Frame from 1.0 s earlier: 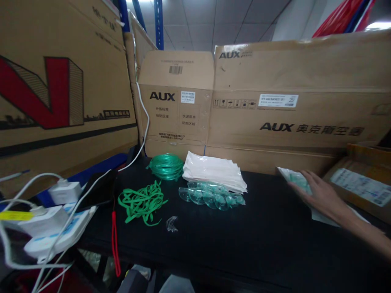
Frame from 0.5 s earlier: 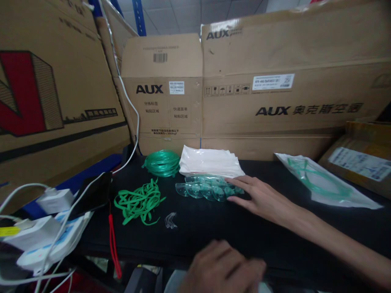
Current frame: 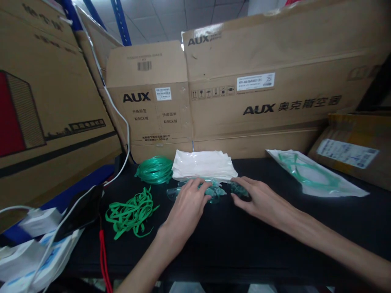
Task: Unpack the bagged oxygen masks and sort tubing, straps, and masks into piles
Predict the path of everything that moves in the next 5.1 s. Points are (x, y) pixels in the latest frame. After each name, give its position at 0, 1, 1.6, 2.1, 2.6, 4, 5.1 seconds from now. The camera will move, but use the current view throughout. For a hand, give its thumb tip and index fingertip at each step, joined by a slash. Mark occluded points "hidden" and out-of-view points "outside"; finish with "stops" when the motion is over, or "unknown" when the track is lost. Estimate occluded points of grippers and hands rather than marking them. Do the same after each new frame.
clear green oxygen mask: (240, 190) (234, 225) (230, 226) (231, 225) (232, 229) (231, 222) (226, 222)
small metal nose clip: hidden hidden hidden (183, 222) (218, 221) (218, 212) (219, 211)
left hand: (209, 196)/(213, 187) (162, 231)/(168, 226) (170, 234)/(176, 214) (184, 232)/(194, 211) (217, 230)/(229, 208) (219, 204)/(219, 218) (217, 214)/(219, 216)
right hand: (233, 196)/(227, 185) (251, 233)/(239, 214) (235, 232)/(226, 213) (233, 229)/(226, 214) (232, 231)/(226, 221) (226, 225)/(225, 216) (222, 212)/(216, 212)

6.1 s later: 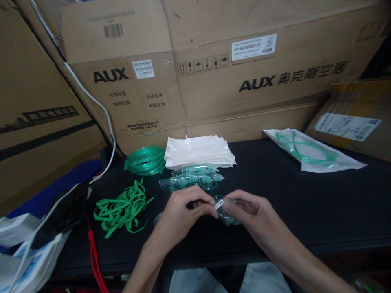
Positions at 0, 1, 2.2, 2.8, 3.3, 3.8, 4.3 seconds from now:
clear green oxygen mask: (225, 211) (226, 219) (231, 223) (234, 200) (230, 200) (229, 218) (226, 221)
small metal nose clip: (219, 204) (222, 216) (227, 224) (226, 204) (225, 198) (225, 209) (225, 208)
left hand: (216, 205)/(216, 211) (221, 222)/(217, 221) (220, 218)/(227, 225) (224, 209)/(225, 208) (223, 206)/(229, 202) (223, 207)/(226, 206) (223, 204)/(221, 209)
right hand: (220, 204)/(220, 208) (222, 216)/(220, 221) (229, 222)/(230, 225) (229, 214)/(235, 191) (228, 207)/(222, 189) (233, 219)/(231, 204) (233, 223)/(230, 211)

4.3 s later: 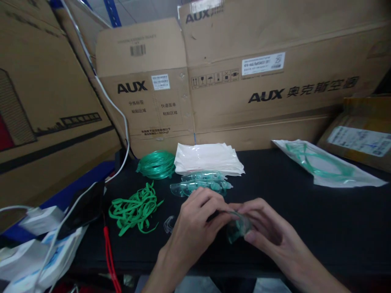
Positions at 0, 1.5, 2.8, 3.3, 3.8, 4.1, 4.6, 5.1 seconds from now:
clear green oxygen mask: (238, 227) (239, 216) (240, 216) (241, 215) (261, 205) (275, 219) (251, 209) (246, 204)
small metal nose clip: (237, 215) (233, 210) (238, 210) (240, 207) (259, 190) (270, 205) (245, 196) (241, 193)
green elastic strap: hidden hidden (122, 134) (47, 75) (178, 44) (227, 226) (227, 228) (248, 239)
right hand: (245, 229)/(242, 219) (241, 214)/(236, 210) (245, 214)/(237, 210) (247, 212)/(234, 202) (271, 194)/(254, 199) (286, 205)/(268, 215) (252, 197)/(244, 205) (246, 200)/(240, 200)

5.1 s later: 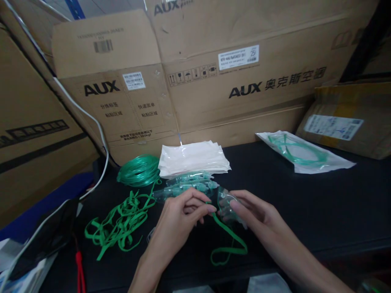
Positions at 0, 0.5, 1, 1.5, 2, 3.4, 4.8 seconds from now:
clear green oxygen mask: (229, 206) (230, 204) (229, 204) (228, 204) (228, 204) (220, 200) (227, 202)
green elastic strap: (233, 243) (233, 241) (240, 235) (238, 235) (237, 236) (231, 238) (214, 252)
left hand: (216, 208)/(210, 208) (216, 208)/(221, 207) (215, 211)/(220, 210) (217, 216)/(221, 217) (217, 216)/(225, 217) (210, 213)/(222, 201) (218, 211)/(219, 202)
right hand: (228, 202)/(224, 201) (228, 200)/(227, 202) (228, 202)/(229, 204) (227, 206)/(230, 204) (226, 210)/(229, 207) (218, 209)/(213, 212) (220, 215)/(219, 187)

